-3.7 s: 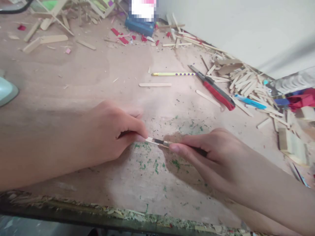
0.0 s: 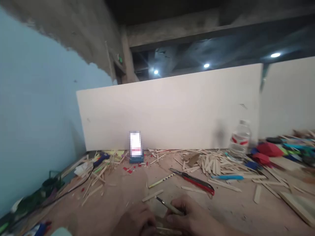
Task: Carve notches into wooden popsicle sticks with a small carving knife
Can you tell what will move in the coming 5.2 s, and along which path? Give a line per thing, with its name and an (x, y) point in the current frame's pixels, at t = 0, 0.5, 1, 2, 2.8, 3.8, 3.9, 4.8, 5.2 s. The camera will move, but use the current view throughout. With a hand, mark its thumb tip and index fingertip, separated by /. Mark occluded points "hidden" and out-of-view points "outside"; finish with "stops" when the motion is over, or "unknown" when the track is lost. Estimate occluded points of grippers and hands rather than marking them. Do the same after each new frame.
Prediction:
wooden-handled carving knife: (171, 207) hidden hidden (151, 184) (150, 188) (150, 186) (150, 186) stops
notched wooden popsicle stick: (166, 229) (155, 219) (143, 208) (134, 208) (132, 211) (135, 209) (134, 208) hidden hidden
left hand: (150, 230)/(151, 233) (151, 212)/(152, 210) (139, 193)/(141, 194) (139, 190)/(142, 196) (141, 195)/(140, 203) (141, 196)/(140, 206) (141, 196)/(140, 206) (141, 197)/(139, 208) (141, 199)/(139, 208)

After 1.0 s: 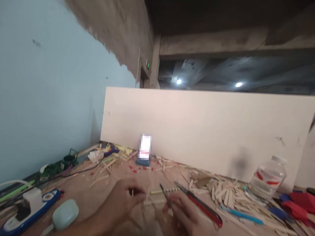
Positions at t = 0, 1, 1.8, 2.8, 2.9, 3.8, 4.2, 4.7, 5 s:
notched wooden popsicle stick: (144, 211) (136, 208) (134, 210) (137, 208) (137, 208) hidden hidden hidden (139, 206)
left hand: (143, 195)/(145, 197) (144, 192)/(145, 199) (145, 198)/(143, 205) (145, 199)/(142, 208) (145, 199)/(142, 208) (145, 200)/(142, 209) (145, 201)/(141, 210) (145, 201)/(141, 210) (143, 198)/(141, 206)

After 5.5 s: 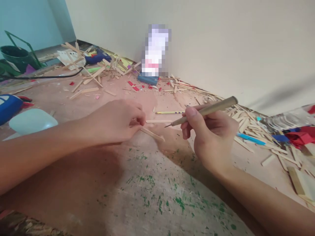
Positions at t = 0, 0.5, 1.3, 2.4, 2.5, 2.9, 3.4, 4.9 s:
wooden-handled carving knife: (203, 112) (207, 113) (198, 119) (194, 98) (184, 99) (173, 104) (170, 105) (173, 105)
notched wooden popsicle stick: (150, 133) (162, 132) (148, 134) (137, 126) (136, 126) (134, 125) (134, 126) (135, 128)
left hand: (143, 125)/(144, 130) (162, 126)/(160, 131) (149, 132)/(143, 141) (150, 123)/(136, 120) (150, 122)/(135, 118) (143, 119)/(136, 119) (143, 118)/(137, 119) (143, 120)/(135, 120)
right hand: (185, 105)/(184, 116) (190, 105)/(187, 115) (178, 115)/(177, 123) (166, 98)/(164, 108) (162, 97)/(161, 106) (154, 105)/(154, 113) (151, 105)/(153, 112) (148, 106)/(149, 117)

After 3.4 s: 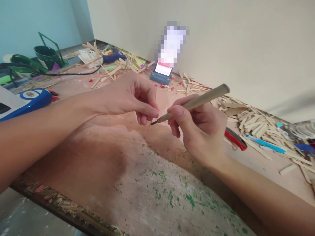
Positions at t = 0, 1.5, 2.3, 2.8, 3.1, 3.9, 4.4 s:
wooden-handled carving knife: (191, 105) (194, 105) (195, 107) (196, 105) (209, 100) (201, 106) (197, 112)
notched wooden popsicle stick: (152, 123) (153, 125) (153, 126) (153, 126) (161, 109) (176, 120) (178, 130)
left hand: (160, 117)/(156, 117) (161, 119)/(153, 118) (161, 121)/(152, 117) (160, 123)/(153, 118) (161, 103)/(157, 99) (171, 126)/(166, 127) (178, 116)/(174, 117)
right hand: (173, 104)/(172, 111) (170, 105)/(168, 115) (171, 105)/(169, 117) (180, 102)/(176, 112) (192, 93)/(188, 100) (180, 104)/(180, 99) (168, 119)/(169, 105)

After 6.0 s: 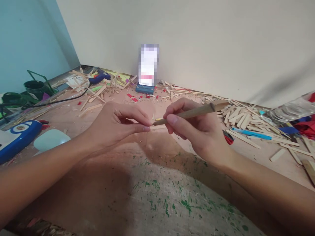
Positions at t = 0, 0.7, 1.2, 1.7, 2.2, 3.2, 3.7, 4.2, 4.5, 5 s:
wooden-handled carving knife: (185, 115) (176, 117) (182, 115) (183, 114) (179, 118) (186, 113) (176, 135) (166, 161) (168, 164) (168, 167)
notched wooden popsicle stick: (147, 138) (146, 138) (146, 138) (146, 137) (144, 136) (150, 151) (149, 164) (146, 180) stops
left hand: (152, 128)/(154, 127) (155, 129)/(155, 128) (153, 130)/(154, 129) (153, 128)/(153, 126) (148, 122)/(148, 118) (146, 137)/(147, 139) unknown
right hand: (166, 114)/(167, 120) (157, 117)/(159, 130) (158, 118)/(161, 131) (161, 115)/(164, 127) (163, 115)/(166, 127) (166, 110)/(171, 125) unknown

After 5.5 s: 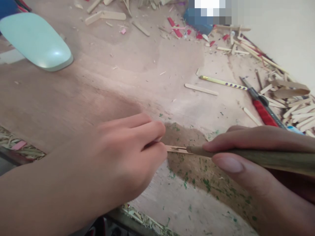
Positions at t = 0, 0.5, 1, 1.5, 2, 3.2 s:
wooden-handled carving knife: (252, 159) (253, 164) (246, 131) (236, 123) (246, 132) (262, 149)
left hand: (145, 153)/(142, 175) (149, 153)/(152, 163) (146, 149)/(154, 162) (145, 165)/(150, 164) (145, 166)/(150, 166) (150, 165)/(156, 163)

